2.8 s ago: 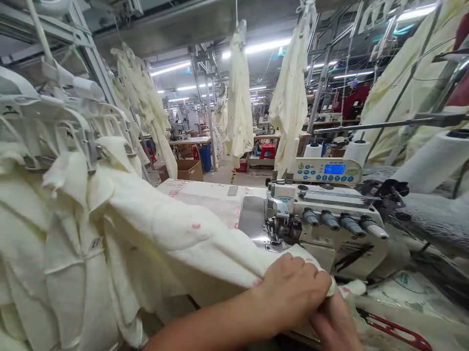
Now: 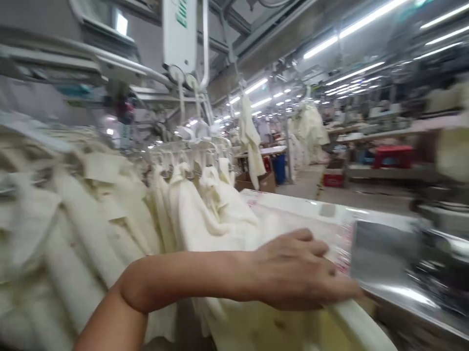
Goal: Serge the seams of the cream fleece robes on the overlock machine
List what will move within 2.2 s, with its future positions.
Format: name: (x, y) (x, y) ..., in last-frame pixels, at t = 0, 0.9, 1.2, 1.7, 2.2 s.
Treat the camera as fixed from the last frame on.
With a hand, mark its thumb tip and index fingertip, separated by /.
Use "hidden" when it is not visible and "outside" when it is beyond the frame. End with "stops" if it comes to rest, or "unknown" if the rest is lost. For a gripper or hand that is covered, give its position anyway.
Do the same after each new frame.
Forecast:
cream fleece robe: (245, 249) (284, 266) (264, 247) (278, 252) (288, 258)
left hand: (335, 292)/(339, 300) (285, 208)/(282, 212) (368, 241)/(371, 228) (423, 291)/(424, 300) (420, 290)/(423, 299)

